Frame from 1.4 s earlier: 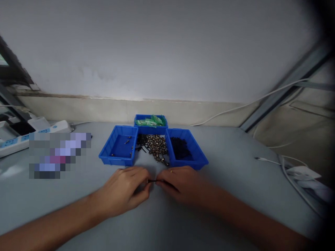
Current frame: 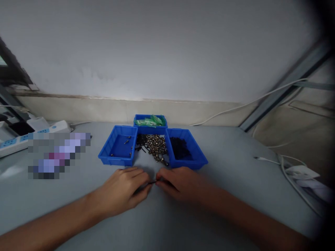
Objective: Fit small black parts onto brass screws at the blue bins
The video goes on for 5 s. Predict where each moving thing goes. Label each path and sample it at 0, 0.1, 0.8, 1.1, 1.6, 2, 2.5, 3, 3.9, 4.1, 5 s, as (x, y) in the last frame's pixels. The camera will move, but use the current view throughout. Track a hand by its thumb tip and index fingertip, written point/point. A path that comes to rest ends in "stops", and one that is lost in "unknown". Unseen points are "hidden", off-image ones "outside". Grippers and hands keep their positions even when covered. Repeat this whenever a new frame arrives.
left hand: (149, 186)/(145, 189) (149, 184)/(146, 188) (150, 182)/(145, 187) (152, 188)/(148, 191) (152, 188)/(149, 189) (154, 193)/(156, 193) (152, 187)/(150, 190) (149, 184)/(149, 184) (150, 188)/(147, 191) (150, 187)/(145, 188) (150, 185)/(154, 181)
right hand: (160, 183)/(162, 184) (160, 183)/(162, 184) (161, 184)/(161, 183) (159, 191)/(157, 189) (159, 187)/(162, 191) (159, 190)/(162, 195) (158, 190)/(159, 187) (159, 183)/(160, 186) (158, 188)/(161, 191) (160, 186)/(159, 187) (163, 184)/(164, 187)

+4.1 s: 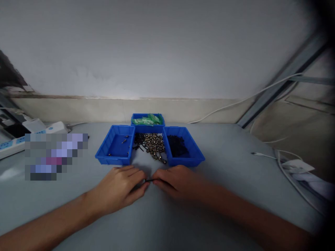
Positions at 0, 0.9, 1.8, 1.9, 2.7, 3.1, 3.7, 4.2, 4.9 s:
small black-shafted screw: (149, 181) (152, 179) (151, 179) (151, 182) (152, 181) (148, 188) (147, 184) (150, 186) (152, 184)
left hand: (147, 185)/(142, 187) (146, 183)/(150, 179) (137, 184)/(149, 184) (142, 185)/(150, 188) (146, 186)/(143, 188) (138, 190)/(139, 192) (139, 189)/(137, 193) (143, 190)/(141, 193) (146, 185)/(151, 184)
right hand: (156, 183)/(156, 185) (160, 181)/(161, 184) (159, 181)/(161, 184) (159, 183)/(162, 185) (159, 183)/(162, 184) (163, 200)/(165, 196) (154, 186)/(154, 185) (157, 188)/(156, 188) (154, 184)/(156, 189)

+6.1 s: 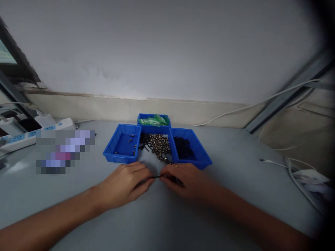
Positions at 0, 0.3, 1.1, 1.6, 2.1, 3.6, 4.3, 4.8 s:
small black-shafted screw: (157, 177) (158, 179) (155, 182) (157, 182) (160, 188) (159, 179) (166, 171) hidden
left hand: (152, 181)/(151, 182) (153, 184)/(153, 182) (153, 183)/(149, 186) (152, 184)/(147, 185) (157, 194)/(157, 194) (154, 183)/(152, 184) (153, 186)/(153, 184) (150, 189)/(147, 191)
right hand: (164, 179)/(162, 179) (162, 182)/(163, 183) (162, 186)/(162, 185) (163, 186)/(161, 185) (163, 192)/(166, 195) (165, 185)/(165, 187) (173, 174)/(173, 175) (156, 143)/(158, 142)

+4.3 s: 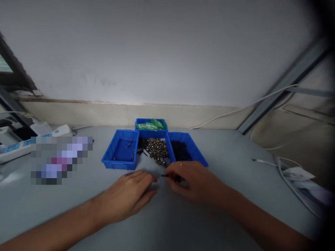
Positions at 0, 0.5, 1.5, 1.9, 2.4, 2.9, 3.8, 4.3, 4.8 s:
small black-shafted screw: hidden hidden (149, 161) (154, 187) (154, 182) (155, 193) (154, 184) (155, 184) (155, 187)
left hand: (153, 191)/(152, 189) (150, 194)/(146, 197) (147, 188)/(143, 190) (153, 190)/(149, 192) (152, 187)/(149, 187) (152, 196)/(151, 198) (151, 188)/(147, 190) (152, 189)/(150, 190) (151, 190)/(147, 194)
right hand: (171, 178)/(171, 180) (154, 147)/(156, 147) (153, 164)/(151, 164) (163, 187)/(156, 188) (161, 183)/(158, 185) (159, 190)/(157, 193) (159, 187)/(157, 187) (161, 189)/(160, 187) (159, 195)/(158, 190)

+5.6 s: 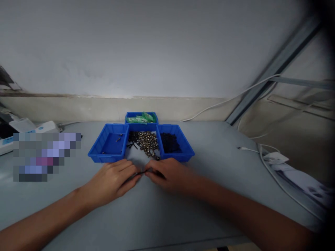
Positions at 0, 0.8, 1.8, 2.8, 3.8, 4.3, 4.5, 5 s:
small black-shafted screw: (142, 173) (143, 178) (142, 177) (143, 179) (144, 181) (143, 177) (143, 180) (146, 180)
left hand: (139, 178)/(138, 178) (140, 180)/(139, 182) (140, 182)/(139, 181) (140, 182)/(144, 181) (140, 183)/(137, 186) (139, 180)/(136, 184) (139, 182)/(136, 185) (141, 185)/(145, 184)
right hand: (149, 175)/(149, 175) (148, 181)/(152, 182) (147, 180)/(149, 182) (145, 178)/(148, 182) (146, 182)/(150, 186) (147, 181)/(149, 179) (148, 184)/(147, 182) (148, 181)/(151, 186)

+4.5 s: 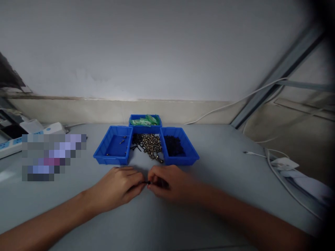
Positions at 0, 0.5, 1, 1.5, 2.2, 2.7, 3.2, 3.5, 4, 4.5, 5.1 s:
small black-shafted screw: (147, 183) (150, 183) (148, 182) (147, 176) (147, 178) (147, 182) (146, 178) stops
left hand: (143, 185)/(140, 188) (145, 187)/(149, 187) (143, 185)/(142, 186) (143, 181)/(140, 182) (143, 182)/(146, 180) (143, 186)/(139, 189) (143, 183)/(143, 184) (142, 184)/(144, 183) (144, 182)/(143, 183) (142, 180)/(141, 181) (143, 181)/(139, 183)
right hand: (152, 187)/(151, 185) (152, 184)/(154, 189) (150, 186)/(155, 188) (153, 178)/(154, 182) (152, 179)/(155, 183) stops

